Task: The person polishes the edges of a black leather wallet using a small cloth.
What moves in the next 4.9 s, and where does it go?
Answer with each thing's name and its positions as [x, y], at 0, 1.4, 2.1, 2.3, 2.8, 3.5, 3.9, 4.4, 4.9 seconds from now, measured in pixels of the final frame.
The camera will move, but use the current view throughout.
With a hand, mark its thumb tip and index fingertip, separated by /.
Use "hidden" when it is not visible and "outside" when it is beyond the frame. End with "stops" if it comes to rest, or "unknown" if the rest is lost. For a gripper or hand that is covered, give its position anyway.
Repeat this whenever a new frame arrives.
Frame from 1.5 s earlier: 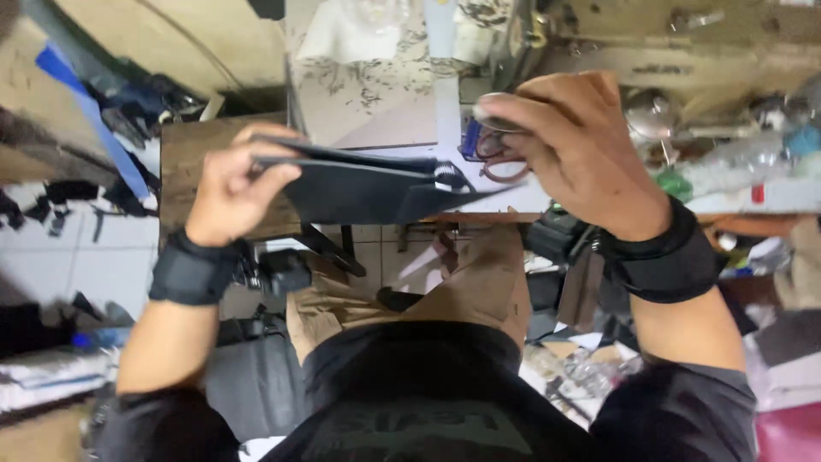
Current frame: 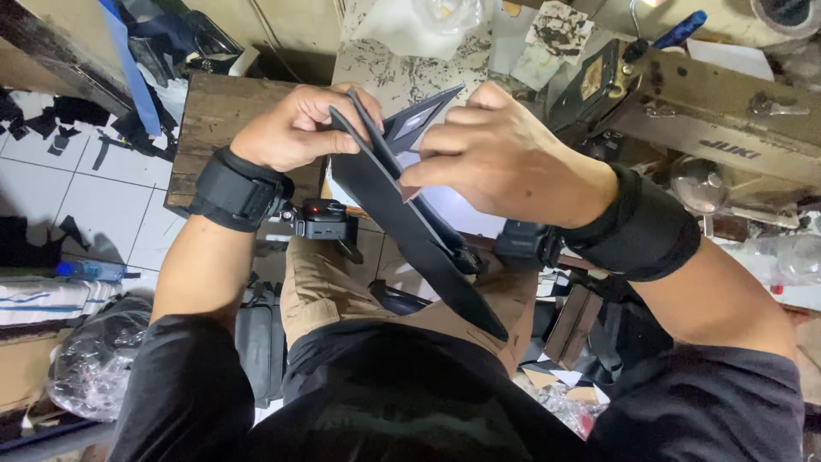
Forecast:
black leather wallet: [404, 212] [373, 204] [369, 204] [378, 232] [386, 241] [392, 243] [381, 241] [377, 229] [387, 215]
small reddish-brown polishing cloth: [410, 191] [414, 248] [401, 238] [378, 206] [341, 133] [336, 145] [386, 236] [426, 282] [435, 247]
left hand: [361, 152]/[367, 144] [319, 156]/[321, 149] [324, 163]/[326, 157] [334, 180]/[340, 173] [351, 193]/[361, 188] [359, 186]/[369, 178] [346, 178]/[351, 172] [343, 163]/[349, 159] [337, 153]/[344, 144]
right hand: [435, 172]/[407, 188] [434, 221]/[418, 245] [423, 230]/[399, 230] [401, 200]/[375, 200] [361, 132]/[346, 121] [355, 144]/[332, 134] [412, 208]/[391, 234] [454, 256]/[420, 274] [466, 238]/[440, 240]

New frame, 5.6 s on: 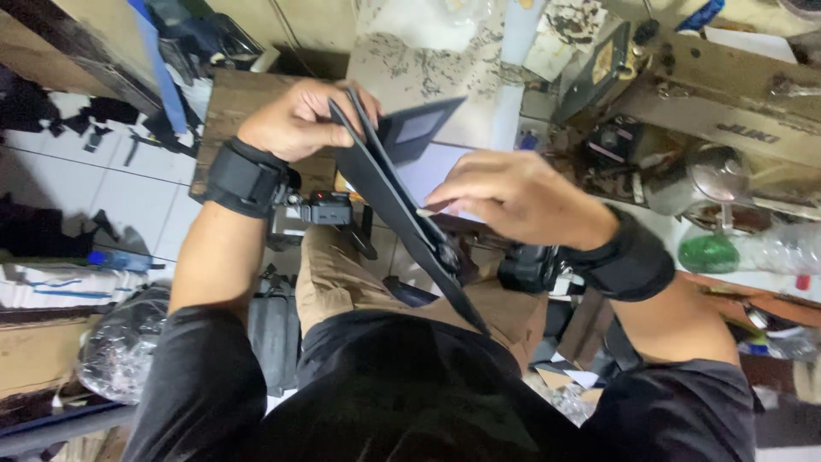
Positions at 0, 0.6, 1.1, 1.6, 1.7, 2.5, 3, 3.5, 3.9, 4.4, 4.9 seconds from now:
black leather wallet: [398, 205] [404, 220] [408, 163] [354, 133] [377, 136] [440, 158] [437, 141] [460, 142] [466, 146] [472, 137] [465, 145]
small reddish-brown polishing cloth: [430, 209] [368, 100] [596, 107] [472, 223] [493, 206] [488, 132] [481, 103] [415, 178] [404, 183] [447, 156] [492, 130]
left hand: [354, 146]/[357, 137] [361, 163]/[368, 157] [310, 106]/[311, 95] [227, 95]/[249, 83] [257, 109]/[282, 106] [362, 216]/[343, 146] [391, 174]/[397, 152] [402, 195]/[407, 175] [404, 193]/[409, 172] [402, 193]/[408, 175] [397, 190]/[405, 172]
right hand: [453, 206]/[438, 204] [387, 104]/[378, 95] [582, 117]/[581, 105] [467, 234]/[461, 223] [482, 212]/[480, 203] [483, 140]/[485, 119] [479, 111]/[484, 96] [426, 180]/[428, 173] [414, 185]/[416, 176] [459, 153]/[455, 158] [501, 127]/[499, 127]

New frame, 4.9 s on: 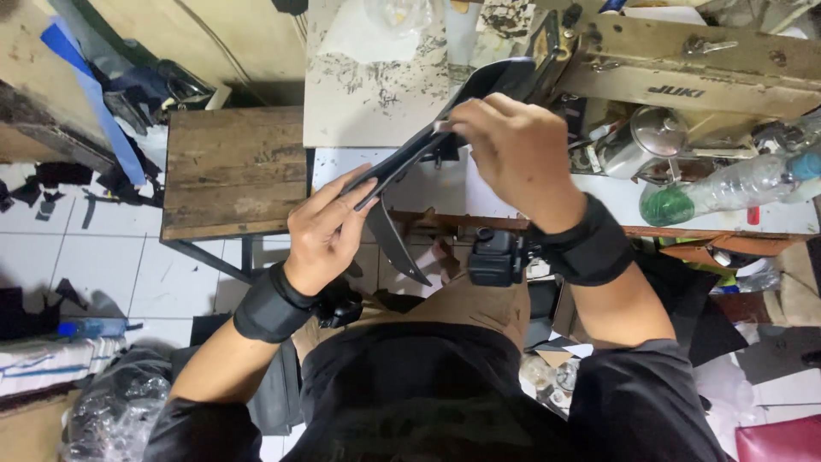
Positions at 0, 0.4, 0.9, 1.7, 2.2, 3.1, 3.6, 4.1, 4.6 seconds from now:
black leather wallet: [423, 144] [425, 148] [421, 142] [419, 147] [402, 155] [396, 150] [402, 131] [401, 130] [396, 135]
small reddish-brown polishing cloth: [445, 126] [463, 109] [475, 98] [476, 88] [464, 88] [410, 125] [388, 141] [389, 144] [375, 150]
left hand: [368, 198]/[372, 179] [358, 193]/[360, 176] [353, 190]/[352, 172] [356, 187]/[349, 170] [343, 194]/[338, 178] [342, 186]/[338, 172] [355, 183]/[352, 165] stops
right hand: [452, 122]/[451, 122] [471, 104]/[465, 108] [498, 84]/[485, 94] [481, 98]/[476, 83] [474, 92]/[472, 82] [418, 119]/[414, 118] [405, 144]/[392, 138] [402, 149]/[387, 144] [387, 157]/[377, 149]

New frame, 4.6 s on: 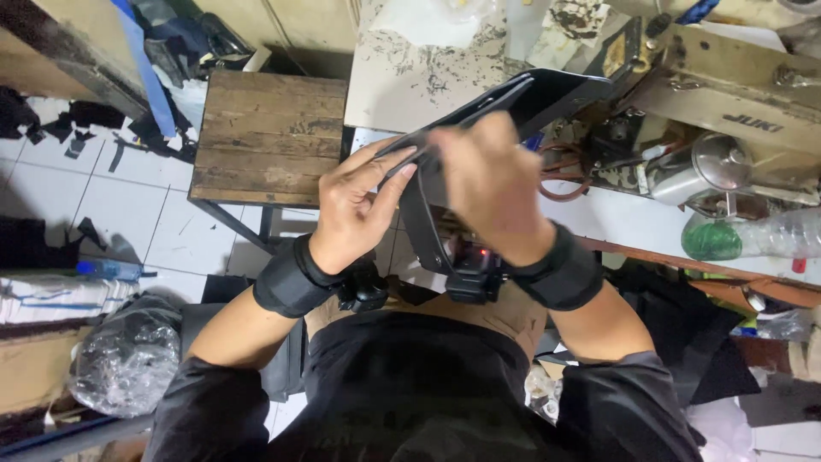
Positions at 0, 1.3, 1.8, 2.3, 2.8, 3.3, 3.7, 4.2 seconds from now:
black leather wallet: [455, 124] [454, 124] [449, 130] [437, 157] [433, 158] [439, 157] [456, 132] [484, 128]
small reddish-brown polishing cloth: [434, 139] [423, 152] [406, 165] [428, 157] [436, 153] [438, 150] [439, 145] [424, 163]
left hand: [404, 171]/[405, 150] [410, 171]/[411, 147] [405, 176]/[412, 152] [413, 180]/[416, 154] [414, 184]/[417, 157] [413, 184]/[419, 155] [416, 178]/[424, 154] [417, 179]/[427, 163]
right hand: [445, 148]/[437, 138] [435, 155]/[437, 147] [423, 166]/[413, 164] [434, 161]/[439, 149] [440, 165]/[442, 143] [446, 172]/[430, 139] [444, 173]/[425, 151] [448, 181]/[418, 168]

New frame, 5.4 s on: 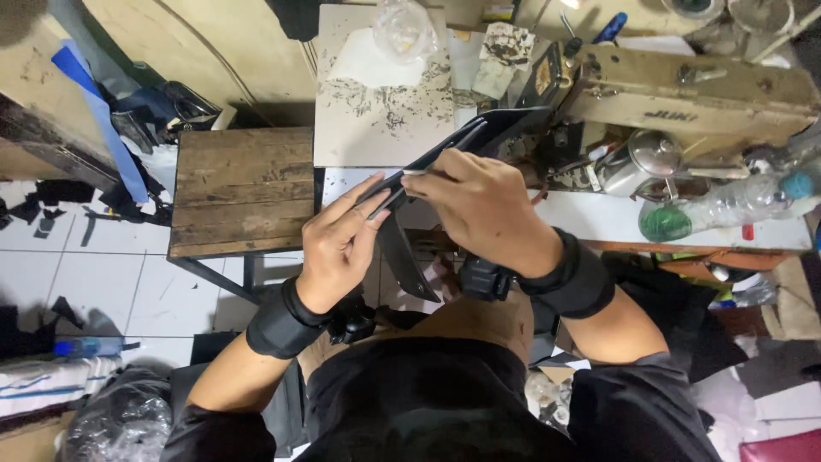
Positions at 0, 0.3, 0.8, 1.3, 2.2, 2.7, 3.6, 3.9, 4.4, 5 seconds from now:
black leather wallet: [443, 151] [422, 172] [435, 162] [420, 164] [424, 162] [432, 162] [425, 148] [412, 125] outside outside
small reddish-brown polishing cloth: [414, 176] [442, 155] [498, 113] [483, 103] [476, 112] [540, 168] [520, 176] [499, 171] [458, 103] outside
left hand: [382, 214]/[386, 193] [377, 212]/[380, 192] [373, 207]/[375, 187] [364, 201]/[365, 180] [368, 200]/[368, 181] [368, 204]/[369, 185] [372, 198]/[366, 175] [340, 170]/[341, 148] [202, 7]/outside outside
right hand: [420, 191]/[406, 180] [454, 168]/[442, 160] [503, 126]/[495, 118] [483, 122]/[474, 105] [484, 128]/[477, 113] [532, 178]/[538, 158] [512, 185]/[531, 157] [499, 186]/[501, 165] [448, 115]/[452, 112] outside

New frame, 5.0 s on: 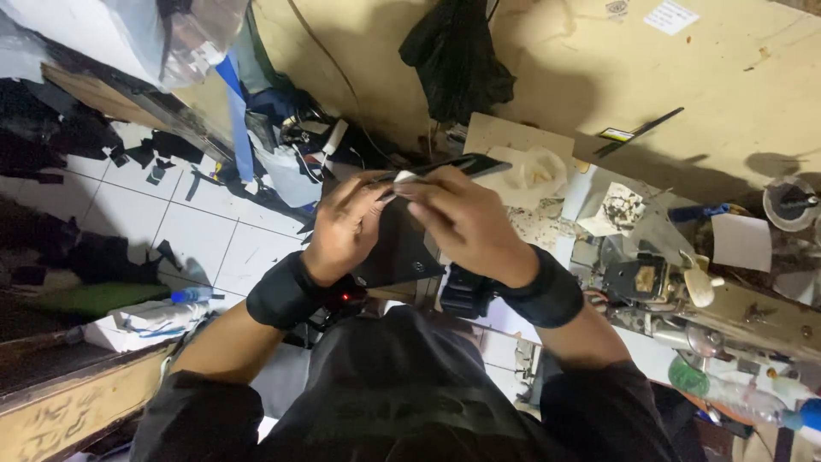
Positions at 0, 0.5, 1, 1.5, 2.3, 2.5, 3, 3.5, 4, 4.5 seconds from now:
black leather wallet: [404, 199] [372, 183] [243, 148] [146, 148] [139, 128] [147, 124] [148, 119] [162, 119] [151, 118] [175, 132]
small reddish-brown polishing cloth: [405, 181] [367, 160] [291, 115] [245, 100] [173, 65] [169, 71] [153, 66] [173, 75] [194, 50] [232, 87]
left hand: [384, 194]/[393, 180] [353, 170]/[360, 153] [210, 161]/[217, 145] [88, 181]/[85, 167] [88, 168]/[79, 155] [93, 164]/[85, 150] [111, 142]/[98, 129] [129, 137]/[119, 122] [94, 150]/[88, 136] [123, 154]/[119, 141]
right hand: [417, 203]/[405, 185] [381, 170]/[368, 159] [302, 131]/[287, 116] [256, 114]/[247, 105] [179, 106]/[164, 91] [177, 98]/[161, 78] [163, 109]/[145, 90] [185, 115]/[166, 98] [216, 71]/[191, 49] [248, 107]/[233, 92]

